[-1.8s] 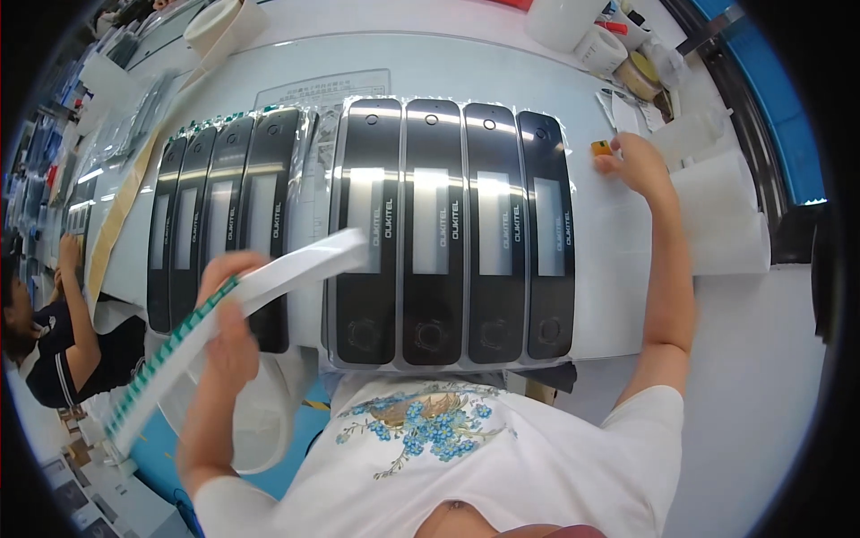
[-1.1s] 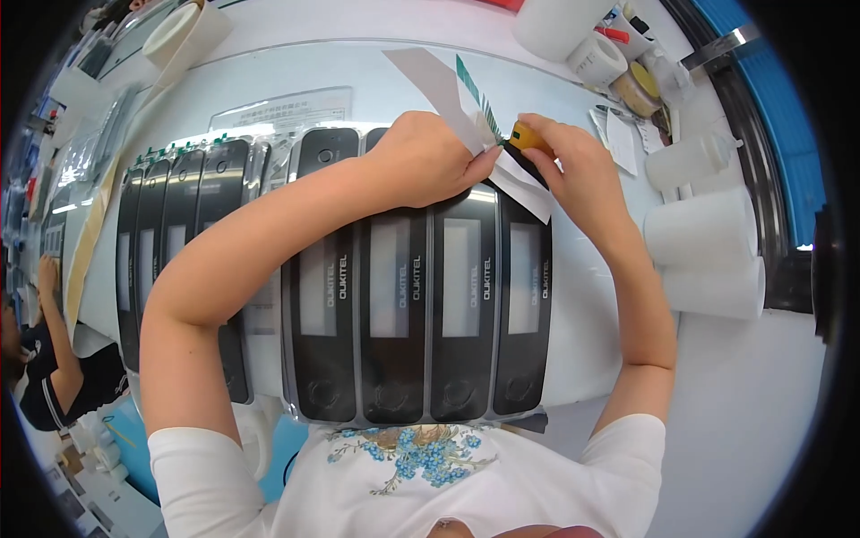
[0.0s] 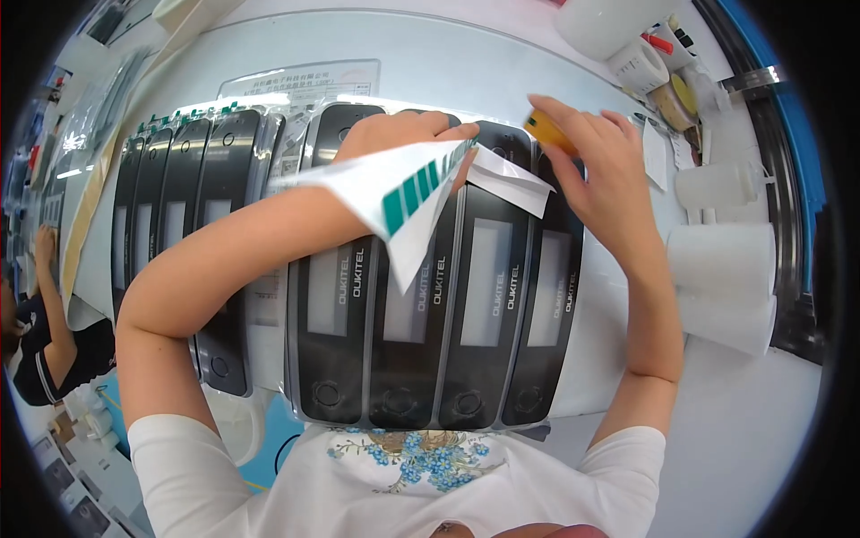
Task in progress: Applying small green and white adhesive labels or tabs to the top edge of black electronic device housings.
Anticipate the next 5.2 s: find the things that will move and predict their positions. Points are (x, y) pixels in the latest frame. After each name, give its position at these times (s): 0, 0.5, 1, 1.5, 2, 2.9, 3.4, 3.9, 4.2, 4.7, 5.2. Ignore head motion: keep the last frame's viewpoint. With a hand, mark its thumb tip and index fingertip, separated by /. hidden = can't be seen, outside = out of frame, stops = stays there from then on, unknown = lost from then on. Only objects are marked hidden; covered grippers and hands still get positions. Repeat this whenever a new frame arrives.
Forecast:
white backing strip with green tabs: (423, 188) (387, 240) (357, 149) (286, 248) (278, 226) (270, 157) (268, 159) (337, 206) (332, 231) (337, 239) (270, 127)
small orange scraper card: (546, 130) (500, 124) (447, 110) (436, 116) (360, 105) hidden hidden (463, 98) stops
small green adhesive tab: hidden hidden hidden hidden hidden (358, 156) (357, 150) (366, 82) (358, 97) (359, 101) (350, 101)
left hand: (464, 156)/(467, 135) (442, 176)/(465, 150) (394, 146)/(390, 132) (339, 155)/(348, 127) (314, 159)/(315, 142) (312, 165)/(332, 178) (306, 156)/(333, 163) (322, 181)/(341, 137) (320, 181)/(339, 144) (317, 182)/(338, 144) (304, 134)/(322, 147)
right hand: (557, 143)/(536, 106) (513, 131)/(489, 102) (456, 113)/(431, 86) (438, 111)/(410, 90) (363, 99)/(339, 87) (370, 155)/(384, 155) (356, 145)/(375, 144) (358, 72)/(376, 88) (343, 83)/(362, 98) (345, 92)/(366, 103) (352, 91)/(366, 102)

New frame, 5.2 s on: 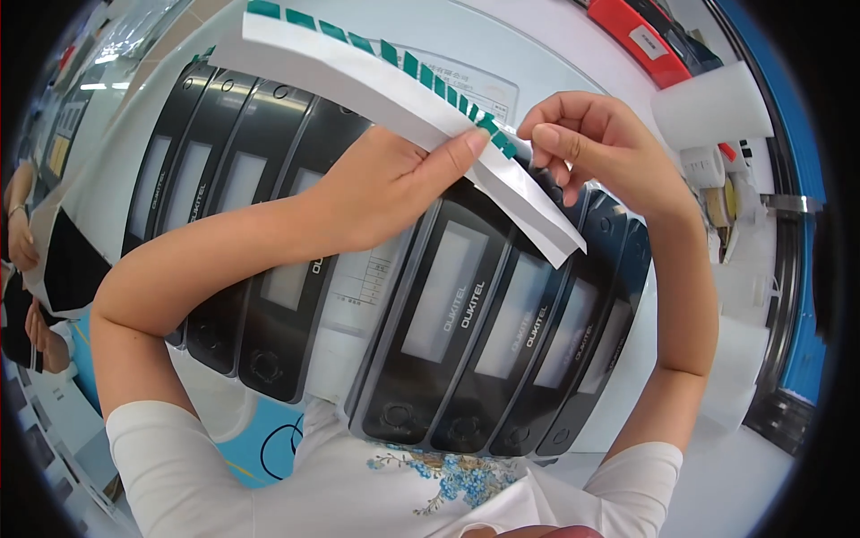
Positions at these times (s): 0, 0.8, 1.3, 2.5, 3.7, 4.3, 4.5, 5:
white backing strip with green tabs: (430, 118) (522, 276) (521, 284) (571, 272) (541, 284) (605, 209) (631, 257) (615, 301)
small green adhesive tab: (509, 151) (560, 150) stops
small green adhesive tab: hidden hidden hidden (621, 189) (603, 186) stops
small green adhesive tab: hidden hidden hidden hidden hidden (662, 228) (651, 214) (637, 214)
left hand: (484, 151)/(474, 164) (507, 219)/(537, 193) (509, 221)/(542, 196) (560, 254)/(585, 230) (568, 237)/(580, 218) (630, 260)/(612, 260) (611, 259)/(618, 236) (590, 259)/(620, 251)
right hand: (534, 126)/(526, 136) (564, 138)/(563, 154) (554, 140)/(563, 160) (628, 188)/(625, 194) (624, 192)/(615, 194) (668, 223)/(662, 230) (656, 209)/(651, 218) (637, 206)/(642, 219)

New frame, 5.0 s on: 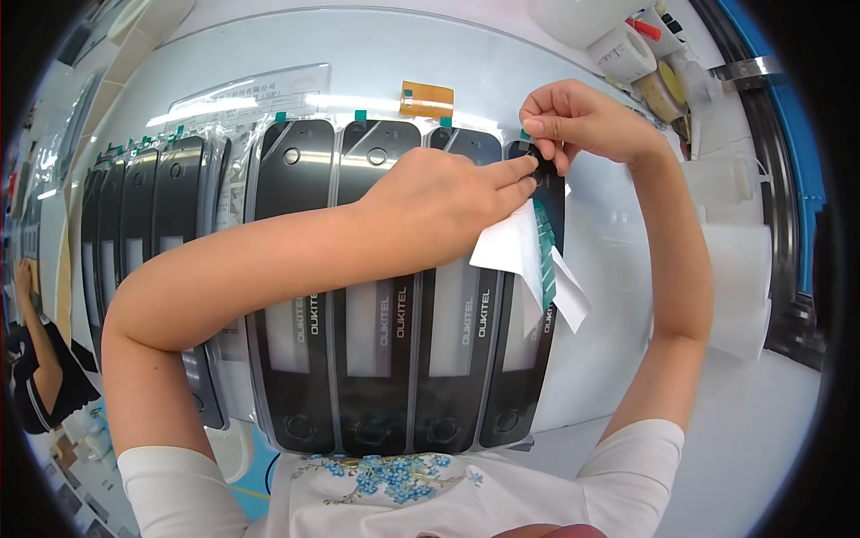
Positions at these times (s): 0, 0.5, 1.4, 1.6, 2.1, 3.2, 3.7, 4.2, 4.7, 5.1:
white backing strip with green tabs: (527, 249) (530, 241) (325, 312) (292, 343) (306, 332) (159, 319) (76, 269) (194, 254) (495, 200) (526, 162)
small orange scraper card: (427, 100) (427, 100) (427, 100) (427, 100) (427, 100) (427, 100) (427, 100) (427, 100) (513, 71) (552, 148)
clear tray of four black housings: (403, 289) (403, 289) (403, 289) (410, 285) (413, 281) (298, 308) (170, 269) (158, 261) stops
left hand: (475, 210)/(515, 187) (467, 215)/(515, 186) (372, 317)/(398, 291) (308, 342)/(338, 318) (321, 335)/(341, 331) (132, 322)/(174, 317) (63, 268)/(82, 268) (170, 247)/(230, 250) (489, 205)/(473, 192) (500, 161)/(476, 156)
right hand: (520, 125)/(539, 139) (522, 130)/(534, 143) (575, 153)/(574, 177) (563, 163)/(571, 180) (584, 157)/(575, 167) (588, 104)/(546, 101) (198, 182)/(227, 190) (477, 63)/(488, 45) (515, 81)/(524, 55) (554, 156)/(553, 125)

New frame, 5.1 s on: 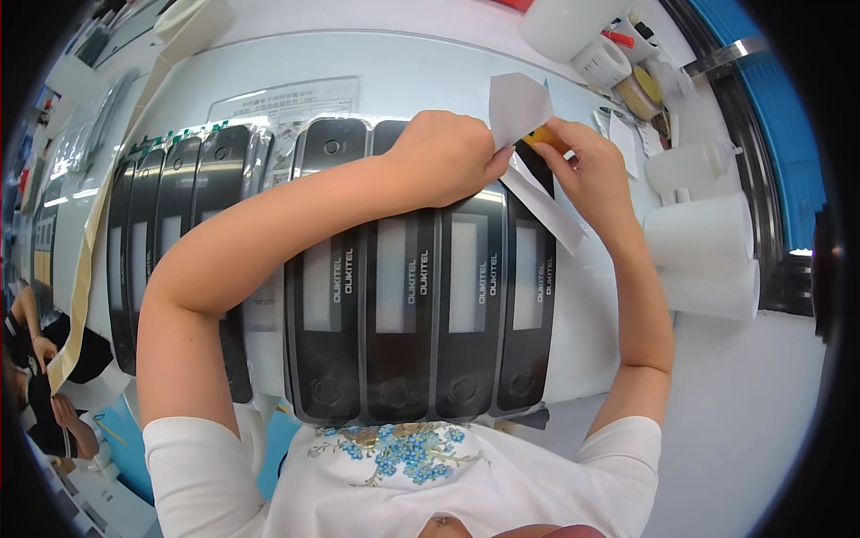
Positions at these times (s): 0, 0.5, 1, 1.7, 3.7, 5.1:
white backing strip with green tabs: (521, 155) (503, 224) (462, 169) (412, 186) (300, 174) (348, 202)
small orange scraper card: (540, 137) (534, 144) (491, 131) (474, 137) (401, 92) (408, 95)
left hand: (500, 154)/(479, 153) (472, 208)/(496, 182) (441, 159)/(450, 138) (391, 173)/(403, 150) (306, 181)/(310, 184) (313, 192)/(327, 160)
right hand: (544, 149)/(541, 124) (536, 156)/(532, 133) (502, 141)/(486, 112) (493, 142)/(469, 119) (403, 83)/(395, 63) (330, 106)/(345, 115)

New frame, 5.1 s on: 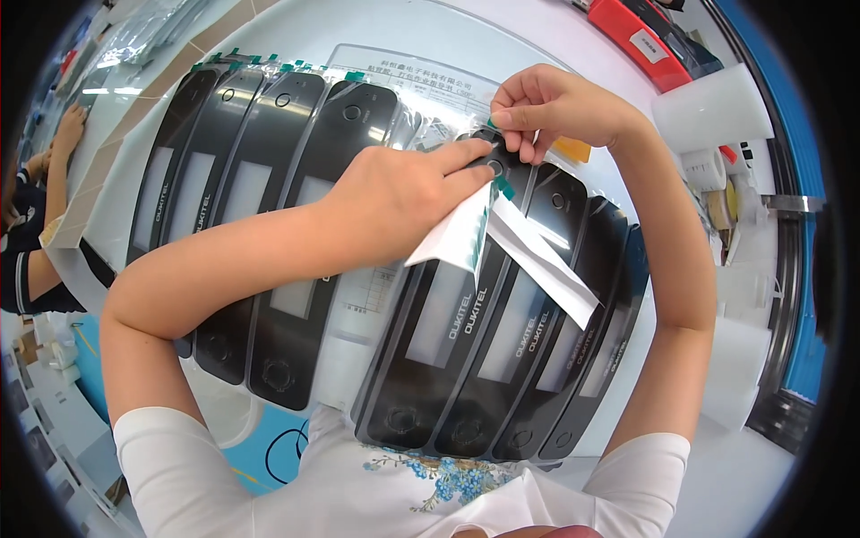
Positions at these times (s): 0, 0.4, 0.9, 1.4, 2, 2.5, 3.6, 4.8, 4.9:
white backing strip with green tabs: (486, 229) (489, 236) (477, 171) (551, 234) (544, 270) (555, 220) (587, 291) (590, 286) (606, 228)
small green adhesive tab: hidden hidden hidden (584, 165) (550, 159) stops
left hand: (449, 201)/(480, 174) (449, 205)/(475, 177) (477, 181)/(478, 175) (531, 217)/(537, 200) (509, 228)/(541, 205) (539, 214)/(537, 202) (555, 244)/(585, 225) (567, 240)/(588, 224) (601, 229)/(589, 228)
right hand: (496, 115)/(501, 129) (495, 122)/(502, 134) (528, 130)/(527, 144) (590, 160)/(591, 175) (550, 150)/(556, 162) (573, 156)/(570, 170) (602, 180)/(606, 194) (626, 184)/(618, 191) (636, 213)/(624, 216)

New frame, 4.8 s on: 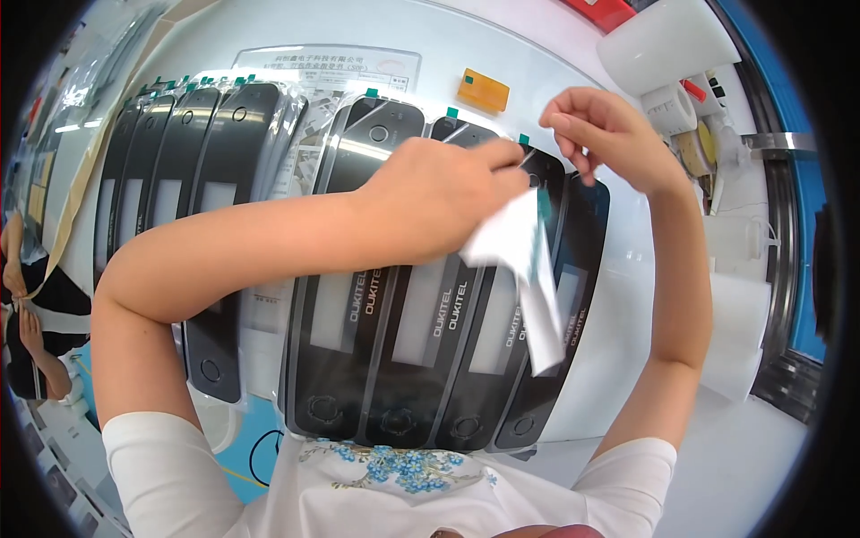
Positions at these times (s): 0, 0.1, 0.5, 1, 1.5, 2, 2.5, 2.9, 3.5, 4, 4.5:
white backing strip with green tabs: (527, 249) (526, 177) (548, 197) (581, 261) (572, 279) (577, 282) (590, 278) (432, 362) (178, 229) (113, 203) (547, 286)
small orange scraper card: (482, 91) (482, 91) (482, 91) (482, 91) (482, 91) (482, 91) (482, 91) (482, 91) hidden hidden (562, 89)
clear tray of four black housings: (441, 282) (441, 282) (441, 282) (441, 282) (441, 282) (441, 282) (441, 282) (456, 291) (280, 249) (180, 237) (168, 247)
small green adhesive tab: hidden hidden (588, 202) (610, 174) (591, 170) (587, 169) (587, 169) (587, 169) hidden hidden hidden
left hand: (490, 199)/(513, 178) (518, 177)/(507, 180) (548, 180)/(526, 209) (544, 228)/(572, 197) (527, 224)/(569, 209) (537, 226)/(568, 205) (572, 247)/(581, 228) (407, 351)/(422, 329) (100, 240)/(128, 238) (47, 226)/(66, 207) (543, 249)/(518, 226)
right hand: (555, 125)/(551, 137) (565, 154)/(556, 161) (593, 200)/(585, 201) (607, 165)/(605, 177) (584, 162)/(589, 174) (582, 165)/(586, 173) (624, 195)/(616, 215) (622, 206)/(618, 225) (495, 98)/(493, 129) (405, 41)/(430, 67) (552, 98)/(570, 85)

